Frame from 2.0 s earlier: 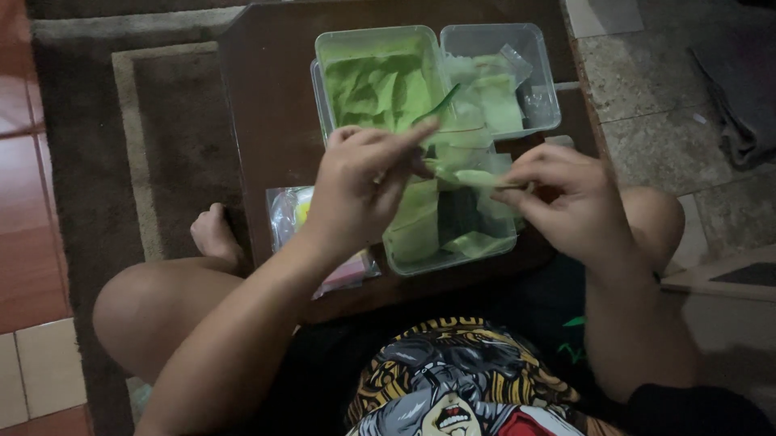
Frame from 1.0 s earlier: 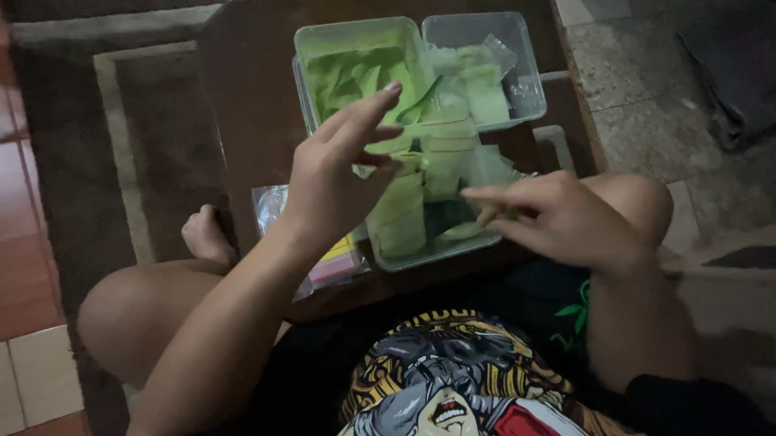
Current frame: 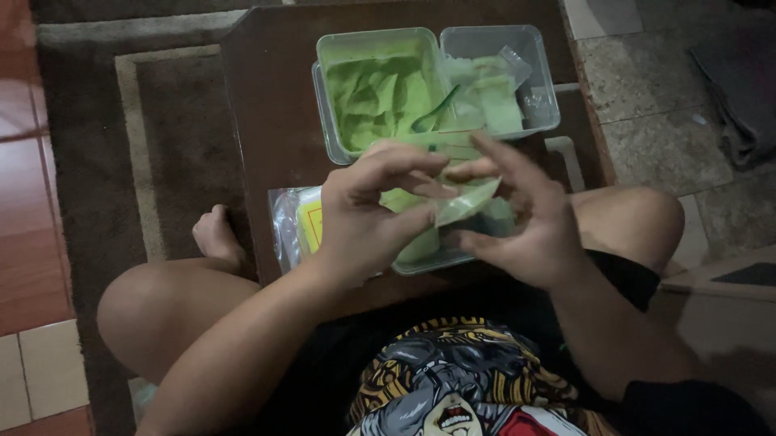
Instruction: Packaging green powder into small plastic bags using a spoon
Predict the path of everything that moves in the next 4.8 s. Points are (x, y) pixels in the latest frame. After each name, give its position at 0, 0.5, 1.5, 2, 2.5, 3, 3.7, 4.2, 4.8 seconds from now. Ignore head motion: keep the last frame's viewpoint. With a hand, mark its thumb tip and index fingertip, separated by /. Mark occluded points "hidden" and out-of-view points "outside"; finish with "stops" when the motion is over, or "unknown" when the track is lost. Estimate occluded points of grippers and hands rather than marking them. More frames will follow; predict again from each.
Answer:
green plastic spoon: (434, 113) (434, 113) (434, 113) (434, 113) (434, 113) (414, 84) (398, 76) (415, 39) (403, 56)
small zip bag of green powder: (466, 201) (440, 235) (407, 200) (304, 91) (319, 83) (326, 78) (323, 81) (340, 89) (319, 74)
left hand: (455, 205)/(439, 162) (444, 287)/(477, 201) (426, 242)/(432, 158) (348, 119)/(309, 42) (356, 97)/(325, 42) (359, 97)/(329, 40) (356, 98)/(329, 50) (372, 107)/(346, 56) (355, 89)/(317, 32)
right hand: (450, 236)/(479, 133) (442, 254)/(436, 174) (420, 244)/(423, 194) (484, 182)/(458, 151) (472, 92)/(473, 49) (443, 67)/(452, 61) (421, 52)/(427, 53) (465, 3)/(468, 12) (447, 34)/(456, 31)

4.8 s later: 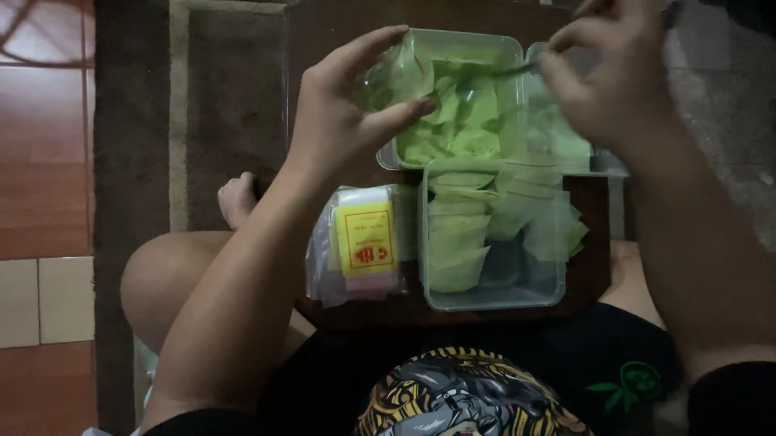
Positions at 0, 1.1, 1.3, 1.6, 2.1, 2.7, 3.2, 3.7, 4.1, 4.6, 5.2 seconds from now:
green plastic spoon: (487, 73) (496, 64) (474, 85) (506, 45) (470, 107) (520, 59) (497, 54) (481, 125) (494, 135) stops
small zip bag of green powder: (394, 79) (420, 100) (423, 102) (396, 81) (400, 64) (415, 93) (409, 84) (405, 63) (427, 106) (470, 171) (522, 208)
left hand: (431, 104)/(405, 33) (448, 129)/(434, 57) (452, 131)/(437, 64) (435, 109)/(411, 39) (433, 102)/(412, 21) (445, 123)/(434, 52) (440, 115)/(421, 48) (431, 91)/(419, 31) (446, 125)/(449, 83) (468, 189)/(496, 121) (507, 246)/(521, 160)
right hand: (541, 55)/(551, 53) (562, 34)/(564, 44) (510, 65)/(529, 66) (587, 28)/(596, 37) (496, 86)/(506, 88) (590, 28)/(591, 42) (584, 40)/(594, 48) (516, 123)/(527, 119) (527, 135)/(531, 93) (455, 211)/(451, 167) (511, 254)/(508, 198)

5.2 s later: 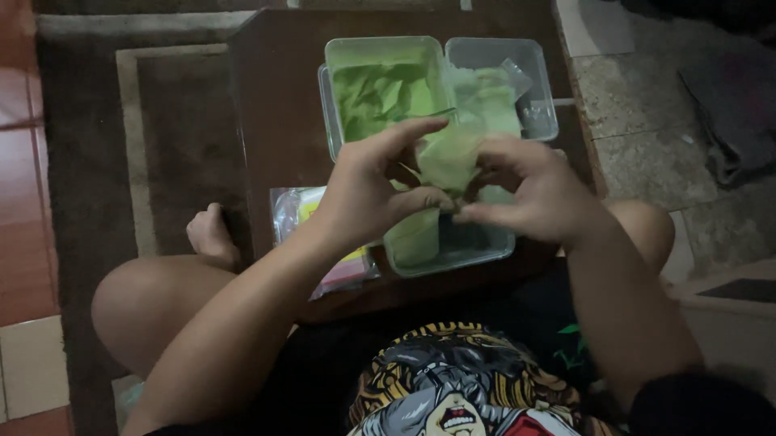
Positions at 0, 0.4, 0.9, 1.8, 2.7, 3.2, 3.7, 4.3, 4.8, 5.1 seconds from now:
small zip bag of green powder: (447, 160) (479, 196) (479, 199) (470, 192) stops
small zip bag of green powder: hidden hidden hidden hidden hidden (475, 120) (502, 78) (483, 219) (475, 226) (473, 219)
small zip bag of green powder: hidden hidden hidden hidden hidden hidden hidden hidden (410, 162) (407, 136)
left hand: (449, 203)/(443, 125) (428, 176)/(424, 128) (412, 149)/(402, 111) (392, 134)/(379, 98) (410, 211)/(409, 204) (407, 211)/(394, 197) (413, 170)/(398, 159) (402, 182)/(390, 187) (402, 150)/(387, 146) (389, 126)/(386, 126)
right hand: (451, 207)/(439, 159) (484, 227)/(483, 196) (495, 202)/(502, 183) (508, 225)/(501, 206) (473, 170)/(469, 149) (442, 125)/(434, 104) (534, 86)/(534, 68) (507, 214)/(491, 213) (490, 224)/(470, 221) (492, 215)/(477, 212)

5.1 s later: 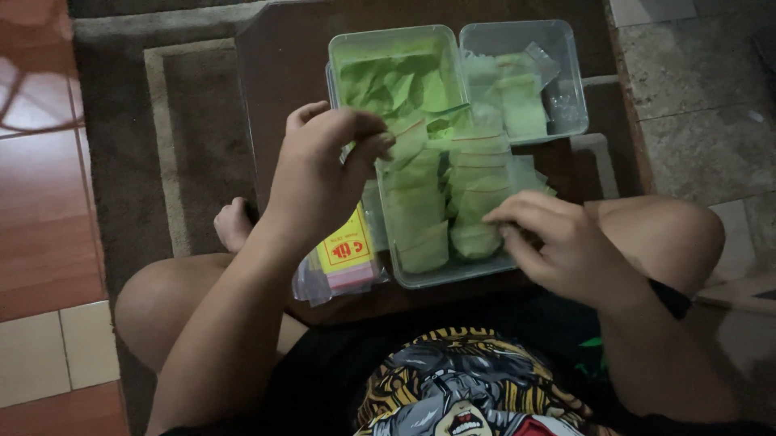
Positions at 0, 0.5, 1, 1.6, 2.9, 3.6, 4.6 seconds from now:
small zip bag of green powder: (406, 148) (424, 169) (470, 203) (459, 130) outside (421, 188) (425, 187)
left hand: (386, 138)/(383, 138) (407, 172)/(405, 172) (433, 187)/(439, 163) (429, 176)/(403, 102) (404, 167)/(402, 117) (408, 167)/(406, 169) (418, 249)/(410, 159)
right hand: (503, 227)/(486, 223) (521, 206)/(514, 164) (463, 242)/(466, 198) (452, 173)/(456, 143) (464, 37)/outside (431, 190)/(431, 125) (404, 234)/(397, 187)

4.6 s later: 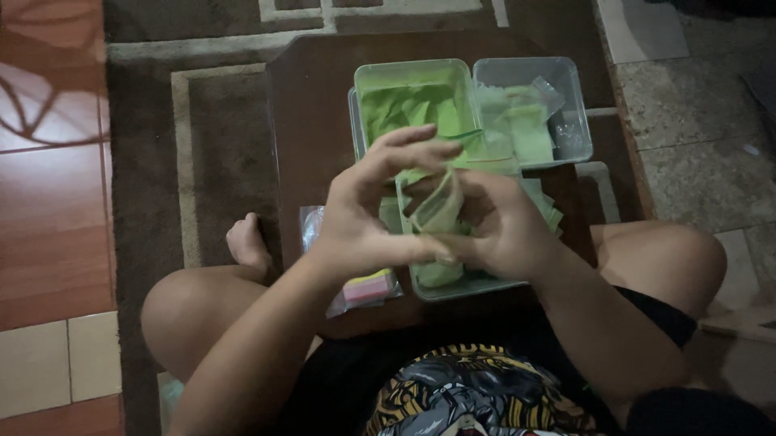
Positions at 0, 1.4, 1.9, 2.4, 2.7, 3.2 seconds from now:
green plastic spoon: (458, 134) (437, 137) (444, 116) (455, 117) (450, 118) (454, 99)
small zip bag of green powder: (439, 206) (441, 266) stops
left hand: (444, 257)/(438, 176) (378, 108)/(382, 112) (388, 111)/(390, 116) (384, 122)/(392, 131) (389, 116)/(396, 119) (382, 118)/(391, 129)
right hand: (427, 245)/(419, 203) (455, 141)/(463, 130) (473, 105)/(485, 110) (480, 109)/(495, 116) (501, 119)/(491, 122) (472, 93)/(488, 87)

